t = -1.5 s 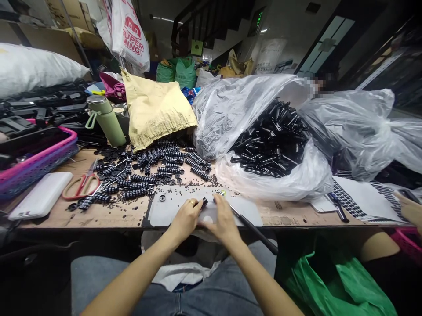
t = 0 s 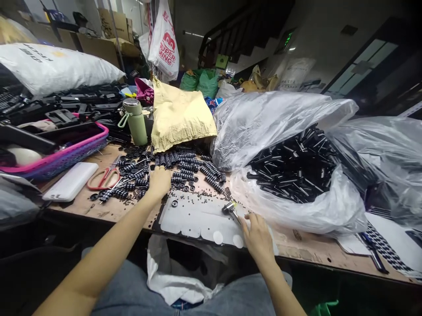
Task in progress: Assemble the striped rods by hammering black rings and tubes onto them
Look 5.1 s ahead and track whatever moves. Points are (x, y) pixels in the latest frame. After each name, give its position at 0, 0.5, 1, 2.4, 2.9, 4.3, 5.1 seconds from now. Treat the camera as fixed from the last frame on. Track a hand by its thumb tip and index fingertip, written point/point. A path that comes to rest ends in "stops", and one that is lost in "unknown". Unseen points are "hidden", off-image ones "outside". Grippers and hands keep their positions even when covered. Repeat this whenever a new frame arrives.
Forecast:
small hammer with black handle: (245, 226) (267, 239) (267, 239) (267, 239) (267, 239) (247, 247) (248, 233)
black and white striped rod: hidden hidden hidden (200, 214) (204, 219) (202, 216) (208, 249)
black plastic tube: hidden hidden hidden (216, 215) (210, 220) (212, 216) (211, 246)
left hand: (168, 175)/(169, 175) (172, 179)/(173, 179) (191, 178)/(193, 176) (211, 198)/(210, 200) (210, 199)/(213, 203) (204, 221)/(212, 213) (207, 214)/(209, 211)
right hand: (239, 217)/(244, 220) (201, 179)/(198, 178) (209, 175)/(206, 174) (205, 238)/(215, 192) (196, 248)/(216, 196) (242, 237)/(240, 246) (244, 229)/(246, 240)

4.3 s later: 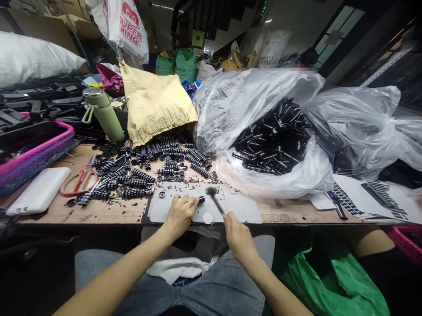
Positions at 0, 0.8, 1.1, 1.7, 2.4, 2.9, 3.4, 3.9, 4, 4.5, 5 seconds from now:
small hammer with black handle: (229, 223) (232, 210) (235, 210) (237, 215) stops
black and white striped rod: (190, 203) (198, 231) hidden hidden hidden hidden hidden hidden hidden hidden hidden
black plastic tube: (199, 201) (201, 229) hidden hidden hidden hidden hidden hidden hidden hidden hidden
black and white striped rod: hidden hidden hidden hidden (183, 197) (181, 201) (168, 202) (167, 201) (168, 201) (163, 201) (167, 200)
small black ring: hidden hidden hidden hidden hidden hidden (189, 178) (177, 189) (176, 189) hidden hidden
small black ring: hidden hidden hidden hidden hidden hidden hidden hidden hidden (179, 176) (173, 189)
left hand: (192, 208)/(199, 198) (194, 200)/(197, 197) (181, 164)/(183, 167) (194, 187)/(197, 190) (190, 196)/(193, 191) (188, 201)/(191, 196) (176, 198)/(177, 196) (174, 198)/(176, 189) (175, 199)/(176, 190) (168, 198)/(170, 195) (172, 198)/(173, 189)
right hand: (228, 215)/(227, 223) (230, 208)/(234, 217) (229, 206)/(235, 210) (211, 170)/(208, 172) (193, 187)/(193, 183) (190, 193)/(190, 188) (189, 179)/(185, 178) (178, 186)/(176, 188) (178, 187)/(176, 188) (180, 179)/(178, 177) (175, 193)/(173, 188)

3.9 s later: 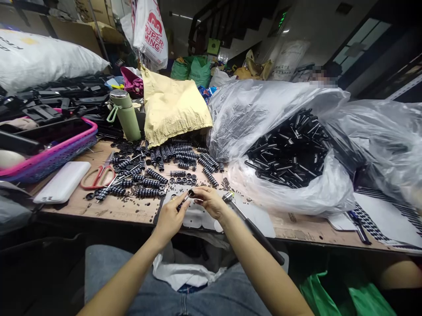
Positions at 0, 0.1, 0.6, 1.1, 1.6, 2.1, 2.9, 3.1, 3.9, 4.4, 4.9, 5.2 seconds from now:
black and white striped rod: (181, 204) (181, 204) (177, 203) (180, 203) (171, 198) (180, 201) (184, 196) (185, 196) (194, 198) (200, 199) (203, 218) (203, 220)
small black ring: hidden hidden (192, 179) (188, 193) hidden hidden hidden hidden hidden hidden hidden hidden
small black ring: hidden hidden hidden hidden (191, 176) (187, 192) (188, 191) (189, 191) hidden hidden hidden hidden
black plastic tube: hidden hidden hidden hidden hidden hidden hidden hidden (241, 162) (212, 204) (207, 217) (207, 218)
left hand: (189, 202)/(190, 192) (189, 203)/(190, 194) (183, 201)/(184, 198) (186, 202)/(187, 192) (178, 198)/(179, 189) (186, 200)/(187, 190) (189, 197)/(189, 186) (188, 197)/(189, 185) unknown
right hand: (193, 190)/(190, 191) (193, 191)/(190, 192) (193, 182)/(191, 180) (189, 196)/(188, 192) (188, 178)/(185, 179) (189, 190)/(187, 191) (205, 167)/(203, 164) (214, 160)/(211, 158) (246, 157)/(243, 157) (208, 227)/(216, 183) (202, 238)/(211, 194) (205, 238)/(213, 197)

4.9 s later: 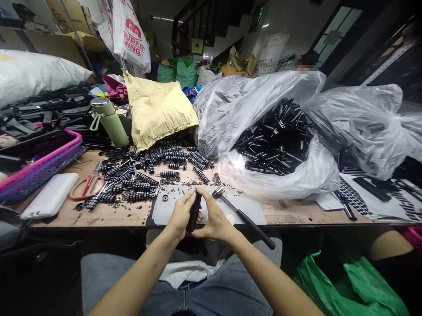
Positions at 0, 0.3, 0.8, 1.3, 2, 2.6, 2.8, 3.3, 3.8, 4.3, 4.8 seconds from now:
small hammer with black handle: (243, 216) (243, 216) (240, 213) (235, 223) (241, 209) (242, 212) stops
black plastic tube: (195, 212) (197, 214) (203, 207) (199, 206) hidden hidden hidden hidden hidden hidden hidden
black and white striped rod: hidden hidden hidden hidden hidden hidden (184, 200) (181, 200) (184, 198) (188, 195) (190, 209)
black plastic tube: hidden hidden hidden hidden hidden hidden hidden hidden (242, 169) (200, 198) (197, 213)
left hand: (199, 194)/(200, 196) (199, 195)/(203, 202) (195, 211)/(203, 204) (210, 224)/(206, 203) (199, 244)/(213, 235) (190, 200)/(198, 186) (188, 202)/(189, 185) (185, 202)/(186, 189) unknown
right hand: (193, 233)/(198, 190) (196, 232)/(201, 192) (236, 210)/(240, 211) (233, 225)/(231, 235) (234, 199)/(238, 200) (194, 197)/(198, 203) (211, 172)/(212, 173) (253, 156)/(263, 151) (245, 163)/(245, 164) (197, 219)/(199, 184) (193, 245)/(200, 189)

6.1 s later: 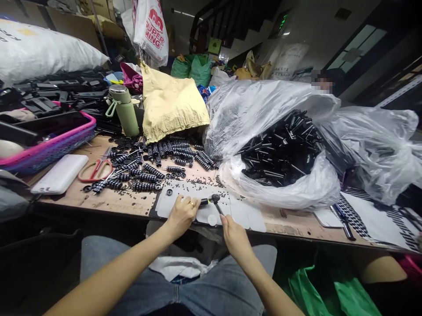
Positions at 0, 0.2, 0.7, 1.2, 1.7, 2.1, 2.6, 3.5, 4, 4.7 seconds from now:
small hammer with black handle: (226, 224) (228, 219) (232, 211) (242, 221) (242, 221) (242, 221) (242, 221) (242, 221) (242, 218) (206, 237)
black and white striped rod: (194, 204) (192, 205) (204, 230) hidden hidden hidden hidden hidden hidden hidden
black plastic tube: (202, 202) (197, 202) (206, 228) hidden hidden hidden hidden hidden hidden hidden
black and white striped rod: hidden hidden hidden hidden (197, 191) (197, 183) (199, 198) (200, 212) (201, 209) hidden
black plastic tube: hidden hidden hidden (247, 172) (212, 179) (207, 179) (216, 195) (204, 211) (209, 208) (201, 206)
left hand: (196, 210)/(203, 201) (208, 221)/(206, 201) (201, 202)/(199, 194) (170, 165)/(168, 160) (209, 179)/(205, 183) (211, 182)/(205, 184) (204, 184)/(208, 182) (206, 194)/(211, 198) (200, 213)/(209, 206) (210, 221)/(212, 204)
right hand: (226, 217)/(227, 229) (220, 216)/(217, 228) (228, 209)/(231, 218) (245, 175)/(247, 172) (214, 191)/(216, 190) (213, 194)/(215, 189) (206, 206)/(223, 176) (200, 229)/(208, 192) (235, 216)/(238, 215) (205, 231)/(205, 239)

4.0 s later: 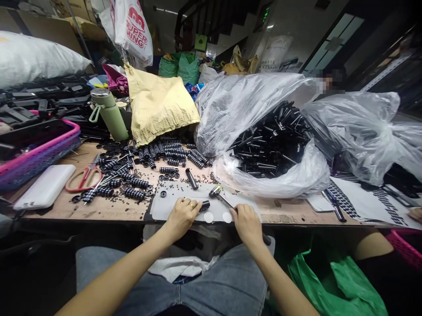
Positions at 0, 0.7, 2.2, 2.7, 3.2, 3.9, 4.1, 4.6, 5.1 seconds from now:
small hammer with black handle: (237, 211) (202, 234) (238, 213) (238, 213) (238, 213) (238, 213) (237, 210) (229, 216) (220, 209)
black plastic tube: (191, 179) (191, 179) (202, 215) (205, 208) (195, 207) (200, 203) (202, 200) (200, 198) (202, 202)
black and white striped rod: hidden hidden hidden (175, 179) (191, 208) (195, 203) (194, 203) (191, 200) hidden
left hand: (195, 211)/(203, 203) (206, 217)/(207, 201) (166, 149)/(161, 143) (179, 164)/(183, 162) (197, 188)/(201, 185) (198, 208)/(205, 198) (194, 209)/(202, 200) (202, 213)/(202, 197) (202, 209)/(208, 203)
right hand: (230, 210)/(233, 208) (200, 228)/(202, 236) (200, 229)/(206, 199) (198, 226)/(211, 192) (187, 234)/(203, 185) (199, 217)/(207, 193) (231, 208)/(236, 208) (228, 218)/(226, 228) (220, 210)/(221, 220)

